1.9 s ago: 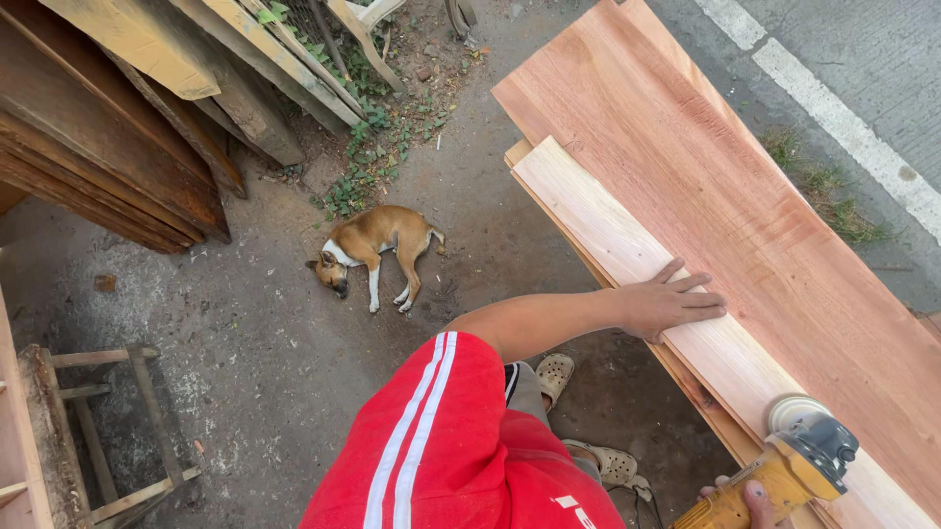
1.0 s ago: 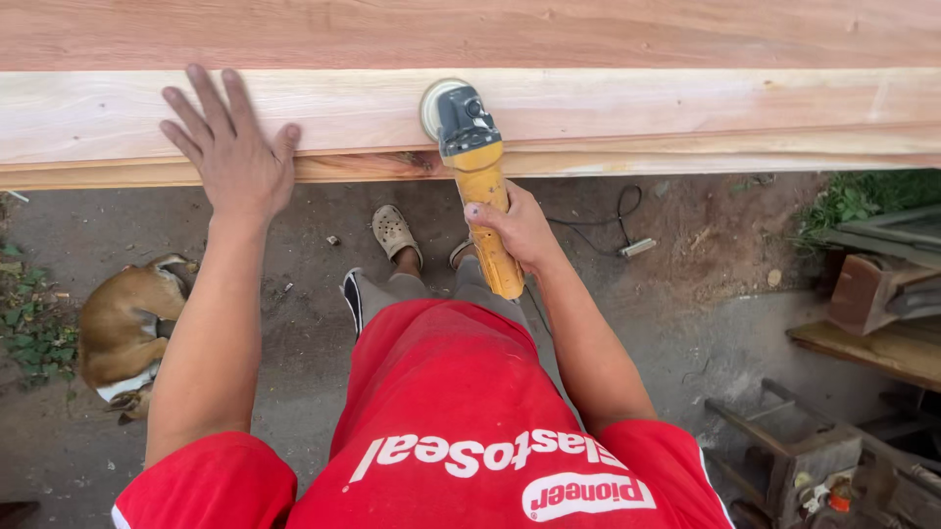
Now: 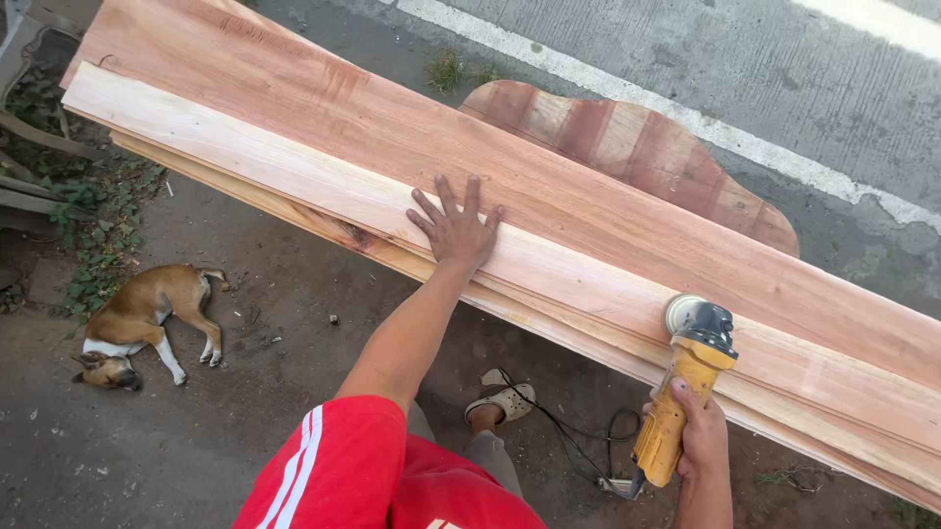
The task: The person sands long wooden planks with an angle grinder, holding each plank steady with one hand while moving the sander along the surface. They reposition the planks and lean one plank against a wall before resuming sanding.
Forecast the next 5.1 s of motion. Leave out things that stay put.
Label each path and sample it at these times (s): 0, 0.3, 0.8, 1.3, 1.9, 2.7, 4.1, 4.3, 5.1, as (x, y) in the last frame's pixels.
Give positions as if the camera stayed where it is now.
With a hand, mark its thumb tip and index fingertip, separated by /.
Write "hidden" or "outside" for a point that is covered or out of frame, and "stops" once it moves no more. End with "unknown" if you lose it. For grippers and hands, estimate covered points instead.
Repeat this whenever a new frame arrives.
yellow and black angle grinder: (691, 375) (673, 380) (738, 393) (602, 376) (784, 446) (682, 412) (472, 306) (484, 314) (466, 298)
narrow pale wooden plank: (551, 273) (551, 273) (551, 273) (551, 273) (551, 273) (551, 273) (559, 302) (458, 262) (468, 253)
left hand: (502, 206)/(472, 172) (499, 212)/(470, 181) (490, 216)/(462, 188) (486, 217)/(459, 188) (491, 218)/(464, 189) (492, 219)/(462, 192) (378, 256)/(415, 197) (293, 219)/(324, 165) unknown
right hand: (674, 380)/(666, 379) (651, 392)/(647, 389) (718, 405)/(709, 407) (592, 402)/(596, 389) (765, 458)/(752, 453) (662, 427)/(661, 418) (454, 331)/(468, 325) (462, 340)/(476, 332) (448, 320)/(464, 314)

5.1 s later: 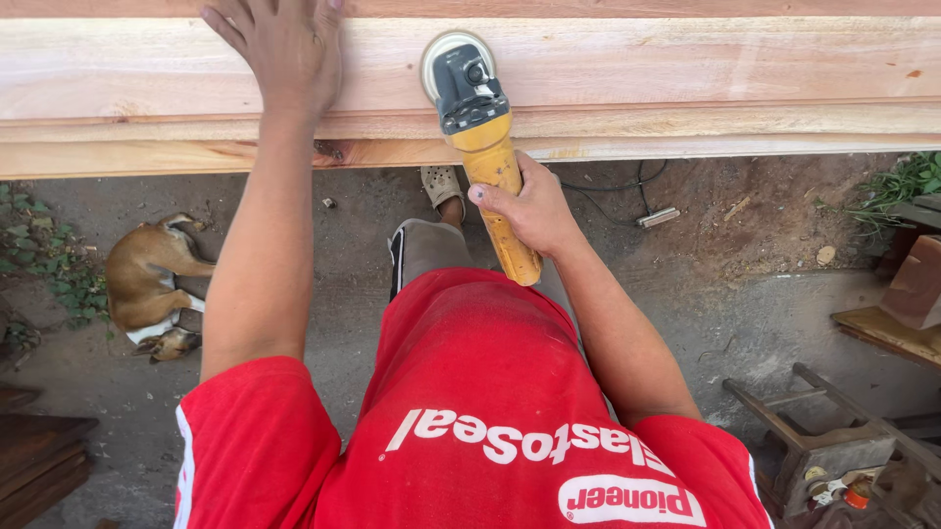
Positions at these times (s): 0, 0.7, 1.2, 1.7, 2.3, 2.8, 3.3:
yellow and black angle grinder: (487, 151) (539, 164) (728, 160) (553, 118) (639, 116) (642, 123) (816, 137)
right hand: (481, 190)/(491, 169) (529, 200)/(537, 181) (703, 177)/(689, 171) (543, 152)/(544, 134) (618, 143)/(616, 137) (618, 149)/(616, 142) (799, 150)/(779, 150)

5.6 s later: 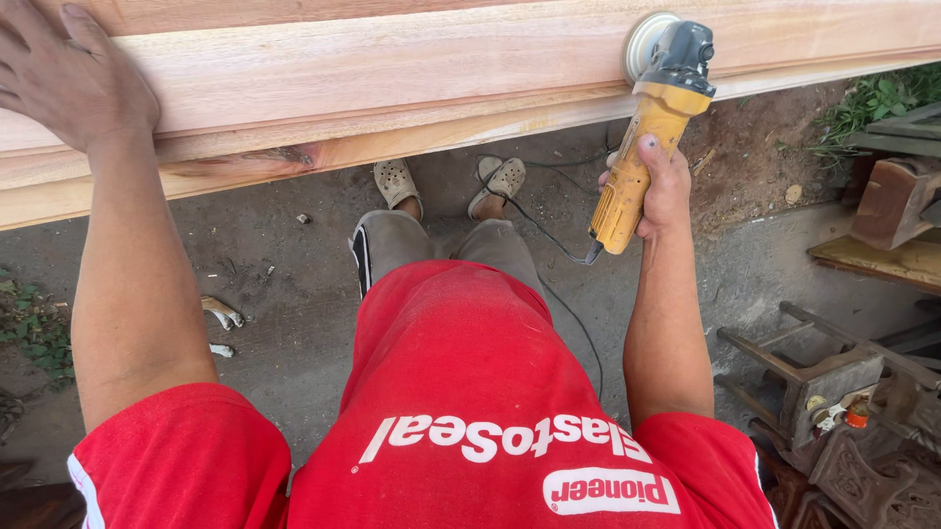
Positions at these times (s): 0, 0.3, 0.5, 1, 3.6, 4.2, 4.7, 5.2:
yellow and black angle grinder: (659, 121) (556, 147) (571, 147) (735, 119) (487, 144) (505, 104) (458, 113) (591, 84)
right hand: (647, 139)/(632, 140) (544, 173)/(540, 162) (558, 174)/(555, 161) (726, 130)/(704, 132) (478, 172)/(477, 163) (493, 132)/(493, 131) (452, 148)/(453, 140) (582, 114)/(571, 110)

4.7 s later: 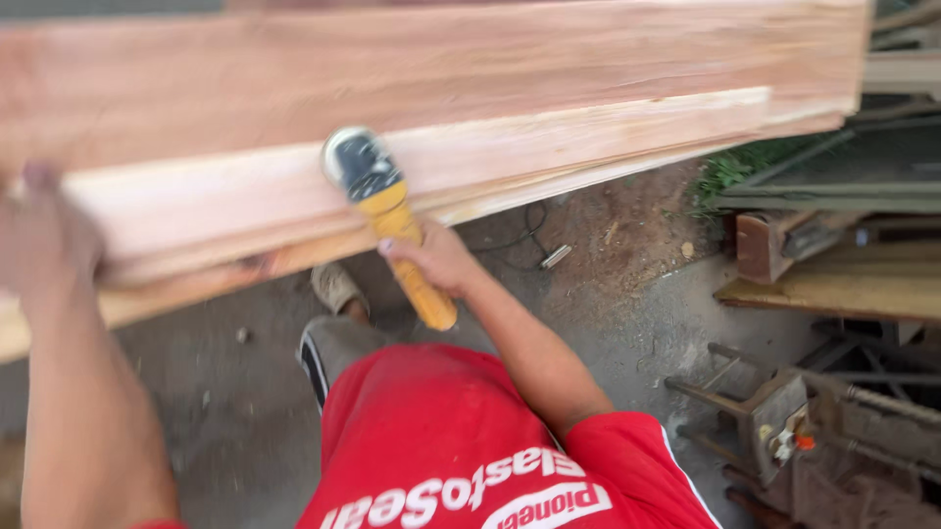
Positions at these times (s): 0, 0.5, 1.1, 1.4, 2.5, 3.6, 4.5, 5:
yellow and black angle grinder: (388, 217) (495, 186) (618, 168) (580, 176) (574, 208) (603, 212) (566, 184) (640, 174)
left hand: (36, 162)/(11, 187) (336, 126)/(270, 92) (344, 113)/(281, 89) (338, 117)/(278, 89) unknown
right hand: (386, 246)/(387, 240) (491, 208)/(483, 206) (612, 183)/(600, 183) (574, 194)/(561, 192) (579, 231)/(561, 223) (599, 229)/(589, 223) (562, 204)/(551, 202) (633, 186)/(616, 189)

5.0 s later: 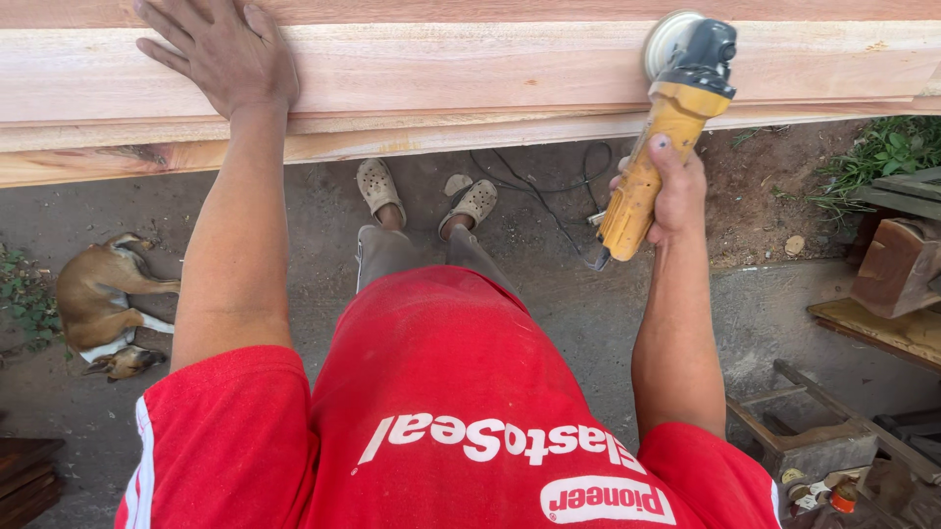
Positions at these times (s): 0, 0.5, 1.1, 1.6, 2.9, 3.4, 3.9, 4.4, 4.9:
yellow and black angle grinder: (673, 125) (542, 154) (379, 136) (431, 135) (690, 124) (616, 133) (670, 120) (585, 162) (718, 141)
narrow pale wooden plank: (338, 68) (338, 68) (269, 70) (105, 66) (173, 67) stops
left hand: (249, 9)/outside (273, 5)/outside (248, 128)/(217, 14) (14, 122)/outside outside (360, 8)/outside stops
right hand: (654, 141)/(640, 141) (527, 177)/(526, 169) (364, 174)/(379, 161) (404, 164)/(415, 156) (659, 141)/(653, 139) (597, 158)/(594, 148) (650, 143)/(641, 140) (573, 192)/(575, 178) (695, 157)/(684, 156)

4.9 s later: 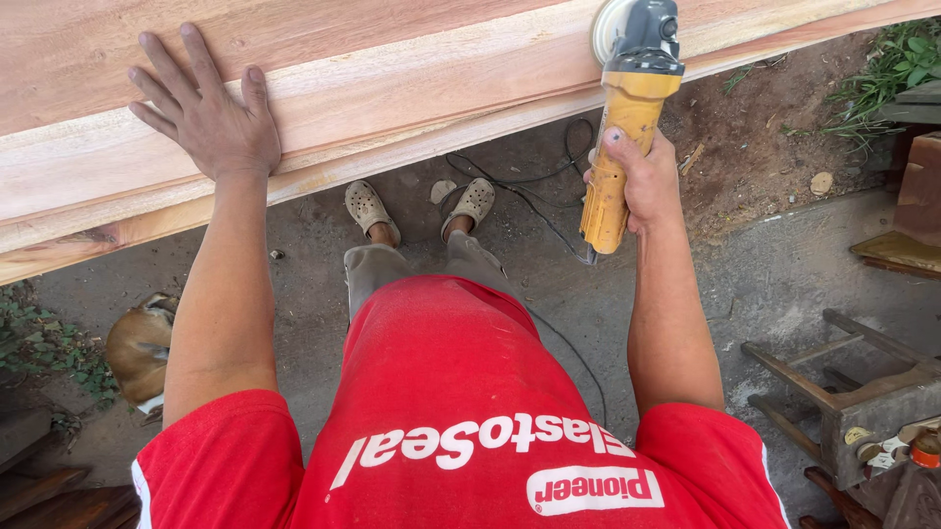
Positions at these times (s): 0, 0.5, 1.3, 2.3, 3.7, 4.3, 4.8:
yellow and black angle grinder: (632, 112) (553, 153) (584, 147) (594, 122) (552, 135) (492, 139) (534, 147)
left hand: (253, 67)/(188, 28) (250, 67)/(183, 28) (244, 66)/(173, 27) (248, 68)/(177, 31) (254, 67)/(188, 28) (242, 66)/(187, 23) (260, 64)/(211, 25)
right hand: (609, 134)/(607, 133) (535, 180)/(538, 168) (560, 175)/(555, 168) (573, 152)/(567, 148) (537, 165)/(539, 153) (480, 166)/(483, 149) (516, 166)/(518, 161)

